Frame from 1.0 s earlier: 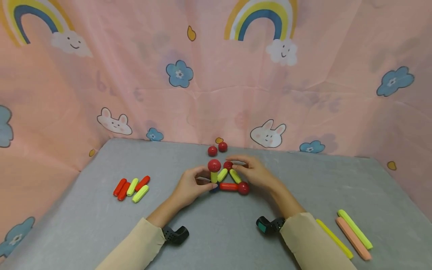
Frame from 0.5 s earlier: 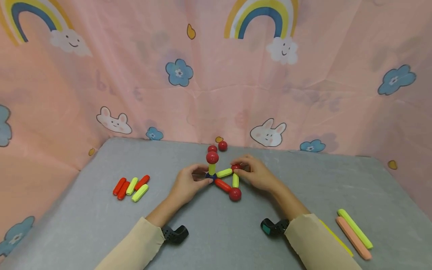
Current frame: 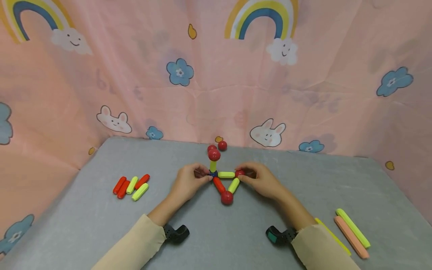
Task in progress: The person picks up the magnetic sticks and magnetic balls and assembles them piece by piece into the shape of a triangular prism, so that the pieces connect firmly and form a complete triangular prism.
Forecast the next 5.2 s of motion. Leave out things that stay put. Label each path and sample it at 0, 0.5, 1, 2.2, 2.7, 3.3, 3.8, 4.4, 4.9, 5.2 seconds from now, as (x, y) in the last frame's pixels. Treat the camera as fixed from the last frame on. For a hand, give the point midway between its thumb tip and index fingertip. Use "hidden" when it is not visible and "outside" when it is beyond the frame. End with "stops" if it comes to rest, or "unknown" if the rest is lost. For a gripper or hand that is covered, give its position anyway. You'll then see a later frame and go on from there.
magnetic stick-and-ball structure with triangular base: (225, 180) (228, 176) (233, 176) (233, 175) (234, 172) stops
short lime magnetic stick: (140, 192) (140, 192) (140, 192) (140, 192) (140, 192) (145, 190) (167, 176) (215, 158) (219, 165) (220, 167)
left hand: (217, 176) (224, 173) (234, 172) (175, 170) (156, 183) (155, 188) (176, 178) (222, 160) (227, 164) (228, 166)
right hand: (243, 173) (246, 174) (242, 176) (239, 181) (239, 178) stops

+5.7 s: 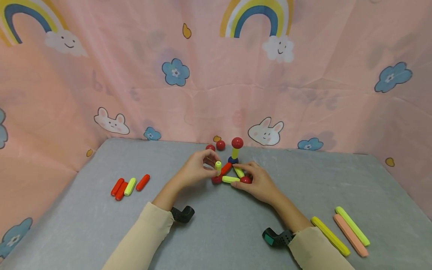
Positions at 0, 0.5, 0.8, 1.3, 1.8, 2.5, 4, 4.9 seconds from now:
red magnetic ball: (210, 148) (210, 148) (211, 150) (211, 150) (211, 149) (214, 147) (218, 160) (218, 160)
left hand: (226, 167) (216, 156) (219, 146) (220, 149) (220, 149) (223, 146) (226, 161) (226, 162)

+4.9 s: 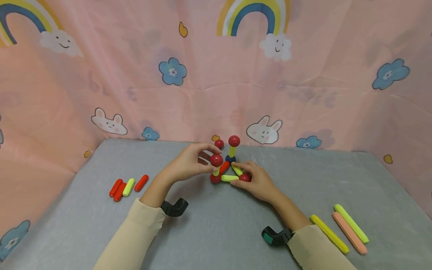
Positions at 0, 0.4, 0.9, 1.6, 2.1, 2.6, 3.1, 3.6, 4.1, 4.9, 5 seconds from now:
magnetic stick-and-ball structure with triangular base: (230, 169) (229, 170) (225, 175) (220, 175) (218, 175) (219, 172) (223, 167) (224, 165) stops
short lime magnetic stick: (216, 171) (217, 177) (217, 185) (218, 185) (218, 186) (223, 182) (235, 171) (237, 168) stops
red magnetic ball: (216, 160) (217, 167) (218, 174) (221, 175) (221, 175) (226, 172) (238, 161) (240, 157) stops
short red magnetic stick: (142, 183) (142, 183) (142, 183) (142, 183) (142, 183) (142, 183) (142, 183) (142, 183) (142, 183) (141, 182) (146, 175)
left hand: (225, 161) (217, 166) (225, 161) (219, 163) (218, 164) (216, 164) (215, 167) (218, 168) (181, 162) (153, 180) (158, 175)
right hand: (238, 173) (238, 175) (236, 180) (241, 171) (230, 183) (225, 187) (236, 177) (239, 176) (237, 175) (240, 168) (240, 168)

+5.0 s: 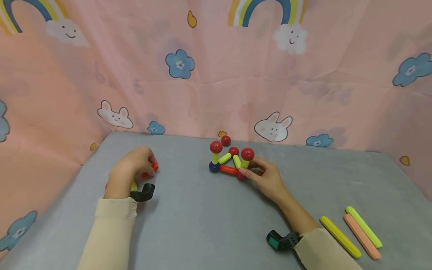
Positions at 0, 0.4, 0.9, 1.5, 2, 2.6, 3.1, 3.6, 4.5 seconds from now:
short red magnetic stick: (151, 170) (202, 142) (231, 148) (230, 151) (230, 153) (231, 153) (231, 152) (229, 151) (234, 150)
left hand: (163, 171) (215, 144) (242, 150) (239, 153) (241, 155) (241, 156) (234, 152) (225, 143) (225, 166)

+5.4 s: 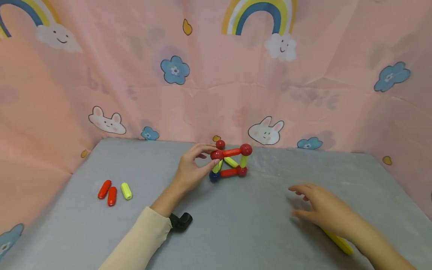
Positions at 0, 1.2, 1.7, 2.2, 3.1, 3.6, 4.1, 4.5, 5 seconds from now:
short lime magnetic stick: (244, 161) (244, 161) (244, 161) (244, 161) (244, 161) (244, 161) (241, 162) (243, 171) (243, 170)
red magnetic ball: (246, 150) (246, 150) (246, 150) (246, 150) (246, 150) (246, 150) (242, 150) (246, 160) (245, 159)
long yellow magnetic stick: (339, 241) (271, 192) (235, 168) (231, 166) (232, 164) (231, 166) (230, 165) (230, 169) (230, 170)
right hand: (294, 200) (271, 193) (239, 169) (234, 165) (234, 163) (254, 158) (243, 168) (241, 173) (241, 175)

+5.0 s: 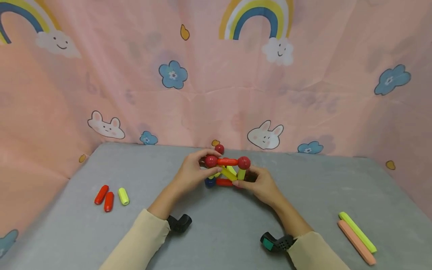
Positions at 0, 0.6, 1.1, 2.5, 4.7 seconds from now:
short lime magnetic stick: (242, 174) (241, 175) (221, 187) (209, 169) (208, 167)
red magnetic ball: (244, 163) (243, 163) (224, 175) (209, 159) (208, 156)
short red magnetic stick: (227, 162) (227, 162) (217, 162) (223, 154) (223, 156)
long yellow magnetic stick: (228, 174) (226, 173) (215, 174) (223, 164) (222, 167)
left hand: (227, 162) (222, 173) (215, 166) (221, 168) unknown

